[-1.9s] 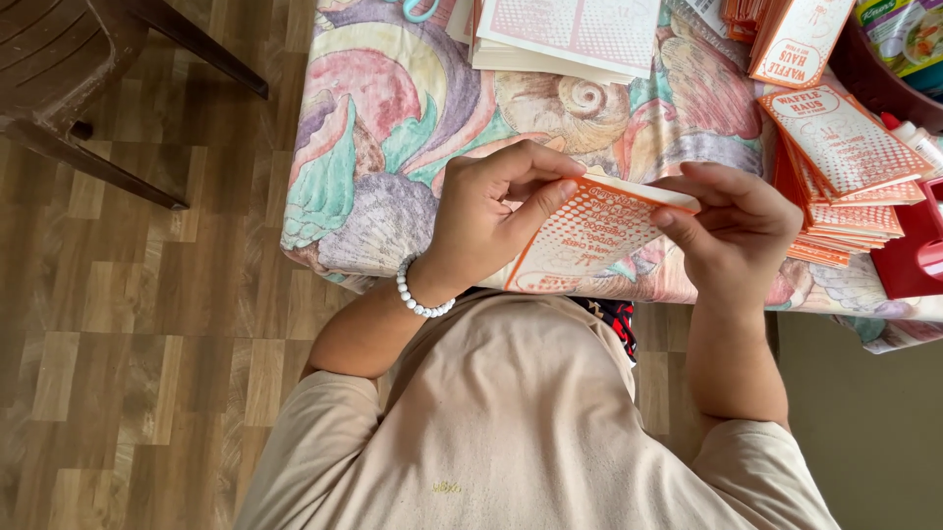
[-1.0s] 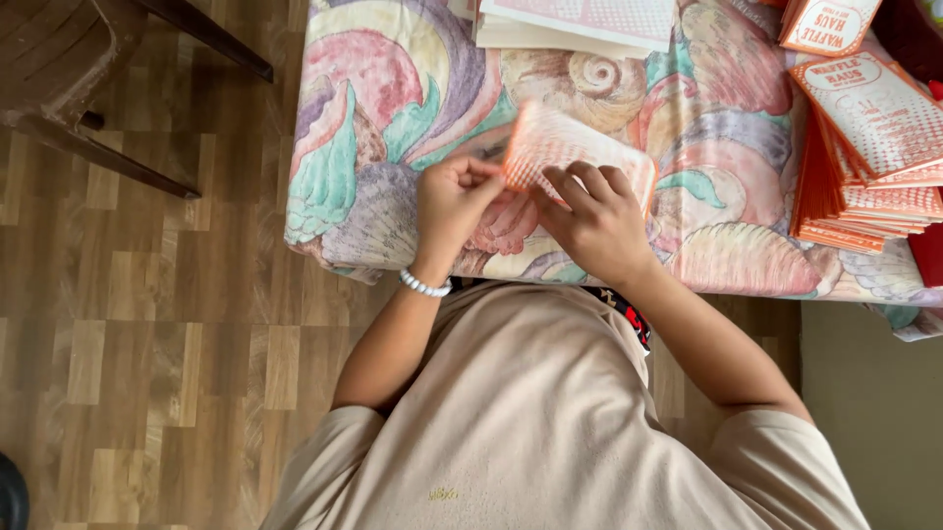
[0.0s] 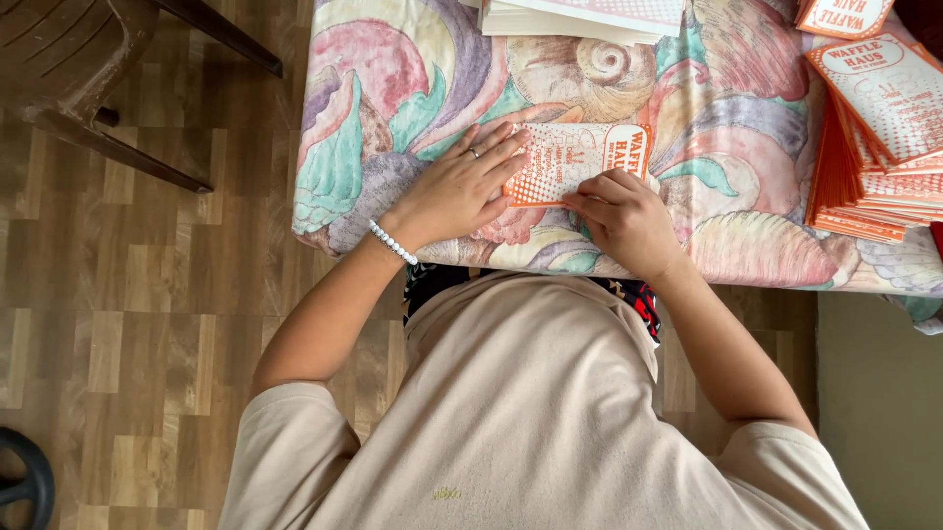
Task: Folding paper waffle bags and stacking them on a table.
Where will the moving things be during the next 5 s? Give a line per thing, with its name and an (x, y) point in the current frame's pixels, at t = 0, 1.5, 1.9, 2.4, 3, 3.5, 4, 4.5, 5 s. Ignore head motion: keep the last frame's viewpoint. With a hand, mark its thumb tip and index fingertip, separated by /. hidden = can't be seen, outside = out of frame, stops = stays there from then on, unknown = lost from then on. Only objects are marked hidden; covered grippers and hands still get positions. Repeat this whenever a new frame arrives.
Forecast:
folded orange and white waffle bag: (575, 163) (574, 173) (570, 172) (572, 170) (574, 169) (582, 160) (895, 75) (897, 95) (890, 97)
bunch of unfolded printed waffle bag sheets: (589, 7) (589, 7) (589, 7) (589, 7) (589, 7) (589, 7) (589, 7) (589, 7) outside
left hand: (513, 199)/(531, 160) (515, 199)/(523, 159) (514, 205)/(523, 161) (535, 209)/(516, 171) (532, 207)/(521, 157) (559, 161)/(554, 145) (573, 178)/(576, 140) (529, 163)/(536, 144) (485, 31)/(488, 26)
right hand: (574, 201)/(569, 201) (565, 155)/(578, 121) (594, 175)/(627, 131) (542, 185)/(546, 133) (619, 144)/(645, 115) (561, 233)/(596, 192) outside (801, 65)/(863, 14) outside

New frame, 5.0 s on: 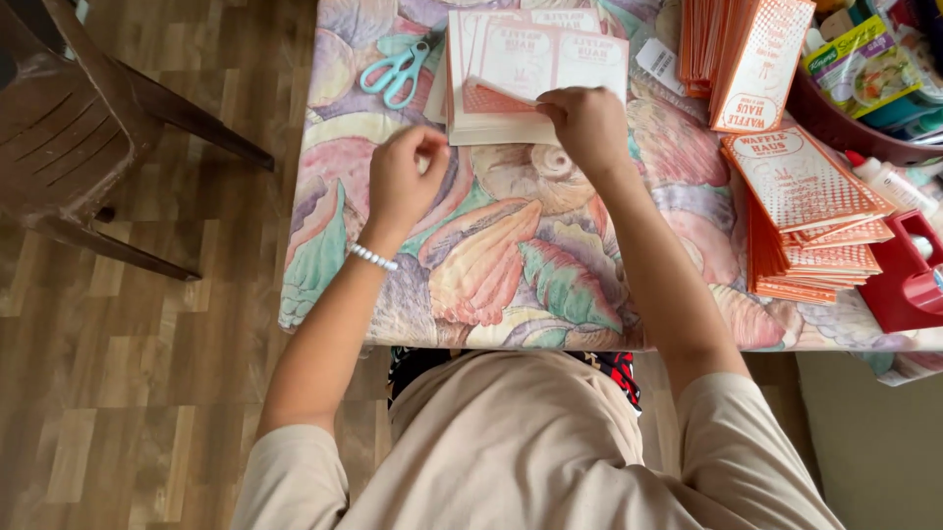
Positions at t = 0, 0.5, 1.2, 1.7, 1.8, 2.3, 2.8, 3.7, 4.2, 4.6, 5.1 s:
bunch of unfolded printed waffle bag sheets: (548, 71) (524, 69) (545, 74) (543, 74) (539, 75) (554, 103) (581, 219) (575, 229) (553, 273) (541, 239) (544, 235)
left hand: (444, 149)/(447, 145) (499, 128)/(515, 117) (511, 93)/(507, 72) (497, 99)/(499, 109) (501, 101)/(498, 68) (553, 149)/(516, 92) (512, 209)/(516, 211) (485, 210)/(498, 209) (540, 233)/(557, 233) (460, 247)/(400, 166) (456, 221)/(462, 221)
right hand: (540, 101)/(539, 100) (566, 68)/(569, 52) (544, 92)/(562, 117) (526, 113)/(541, 122) (533, 102)/(541, 122) (527, 167)/(531, 168) (594, 236)/(642, 204) (589, 226)/(618, 209) (572, 276)/(709, 191) (609, 224)/(627, 234) (601, 244)/(624, 238)

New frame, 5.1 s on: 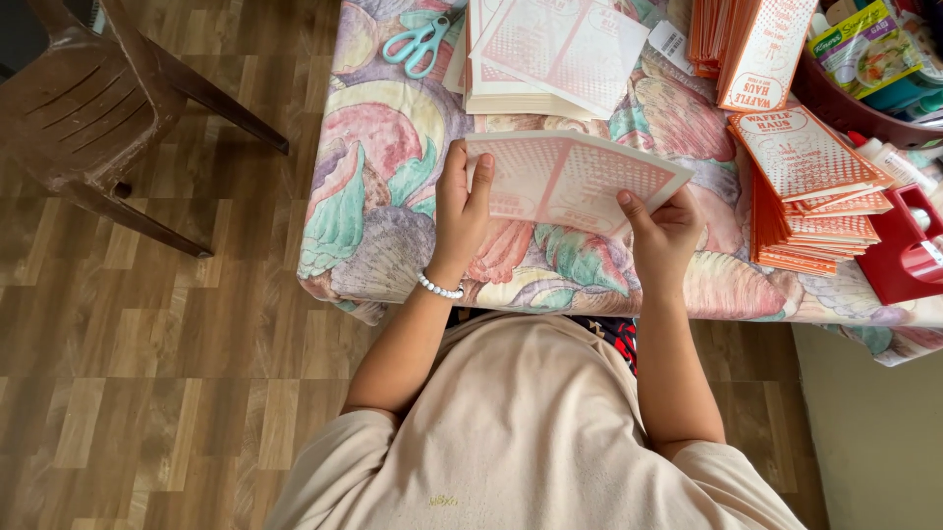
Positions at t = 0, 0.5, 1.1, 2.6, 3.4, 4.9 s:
bunch of unfolded printed waffle bag sheets: (563, 180) (562, 176) (561, 174) (556, 166) (553, 162) (542, 159)
left hand: (481, 161)/(486, 163) (484, 156)/(491, 154) (485, 156)/(490, 160) (486, 152)/(485, 171) (471, 147)/(476, 139) (471, 146)/(481, 150)
right hand: (617, 191)/(639, 185) (619, 194)/(640, 187) (619, 174)/(671, 124) (607, 127)/(596, 124) (617, 163)/(632, 153) (586, 114)/(588, 109)

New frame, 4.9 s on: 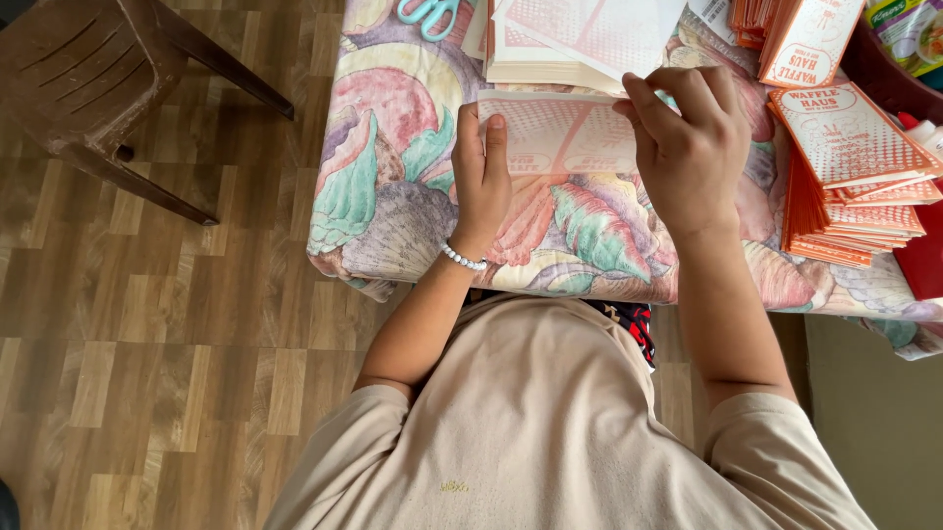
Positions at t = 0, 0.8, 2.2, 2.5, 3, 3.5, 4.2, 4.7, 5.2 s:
bunch of unfolded printed waffle bag sheets: (572, 135) (586, 209) (583, 204) stops
left hand: (495, 118)/(505, 123) (518, 135)/(529, 131) (536, 143)/(517, 150) (531, 137)/(528, 142) (521, 137)/(509, 153) (499, 145)/(506, 140) (522, 172)/(547, 148) (528, 182)/(548, 141) (534, 188)/(553, 144)
right hand: (624, 85)/(627, 80) (609, 141)/(605, 137) (613, 160)/(575, 146) (605, 161)/(571, 145) (600, 156)/(569, 136) stops

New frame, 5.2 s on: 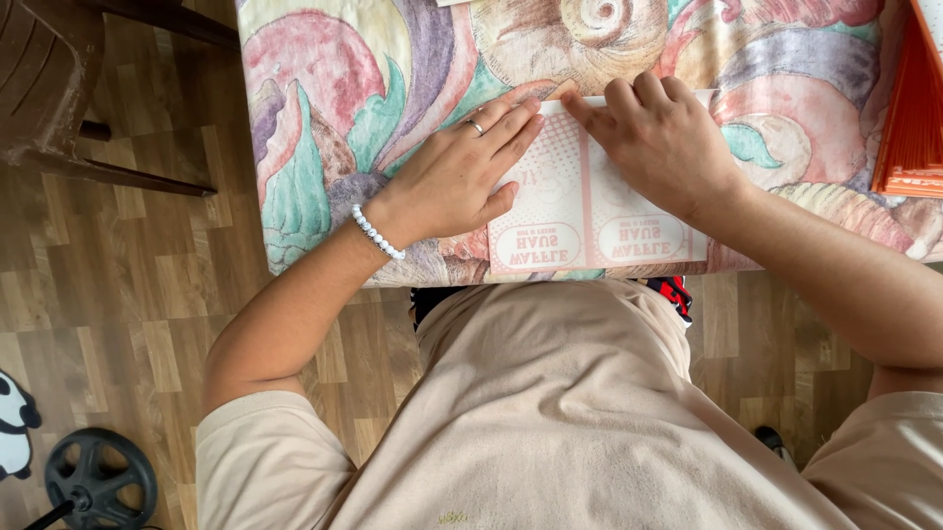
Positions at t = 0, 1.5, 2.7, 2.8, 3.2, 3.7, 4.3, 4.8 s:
bunch of unfolded printed waffle bag sheets: (591, 184) (593, 184) (593, 178) (592, 179) (595, 178) (594, 181) (682, 113) (624, 162)
left hand: (520, 183)/(539, 118) (564, 157)/(584, 100) (591, 136)/(646, 80) (592, 137)/(641, 87) (596, 121)/(638, 97) (630, 131)/(647, 64) (573, 125)/(573, 88) (495, 181)/(528, 163)
right hand: (615, 117)/(570, 88) (660, 105)/(660, 104) (712, 96)/(702, 107) (718, 97)/(700, 108) (684, 103)/(659, 82) (786, 93)/(746, 62) (781, 180)/outside (698, 151)/(834, 20)

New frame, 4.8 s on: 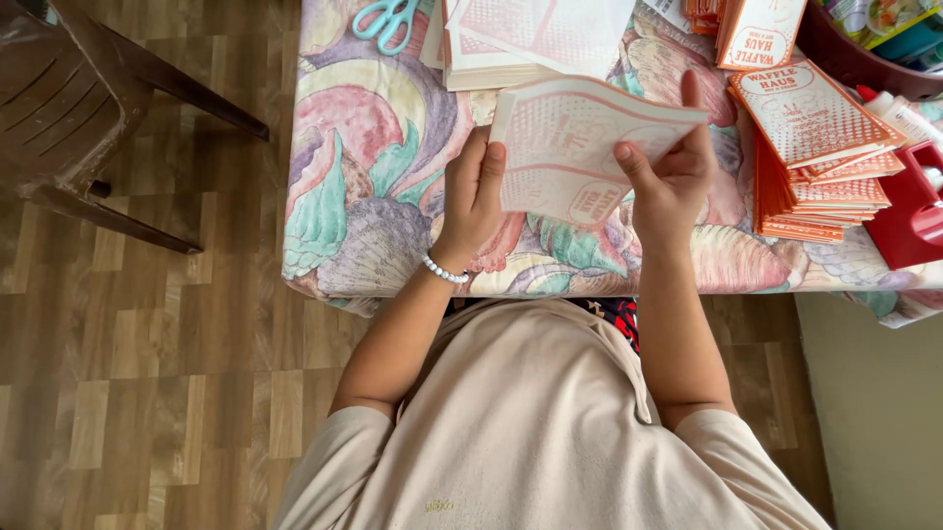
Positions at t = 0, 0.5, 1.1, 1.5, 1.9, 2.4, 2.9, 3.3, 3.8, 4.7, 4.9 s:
bunch of unfolded printed waffle bag sheets: (578, 150) (584, 159) (575, 206) (561, 212) (539, 219) (532, 222) (533, 220) (532, 224) (538, 232) (549, 229) (549, 227)
left hand: (496, 147)/(516, 149) (497, 167)/(513, 178) (499, 168)/(483, 206) (503, 172)/(488, 206) (479, 160)/(489, 154) (484, 162)/(483, 188) (484, 166)/(497, 175) (496, 169)/(502, 172) (485, 164)/(455, 196) (483, 151)/(484, 119) (490, 156)/(503, 142)
right hand: (622, 146)/(688, 79) (620, 164)/(689, 99) (601, 177)/(657, 114) (513, 145)/(520, 105) (482, 147)/(487, 147) (491, 157)/(491, 152) (492, 160)/(491, 159) (517, 173)/(507, 141) (524, 168)/(524, 165) (562, 159)/(560, 154) (552, 159)/(550, 157)

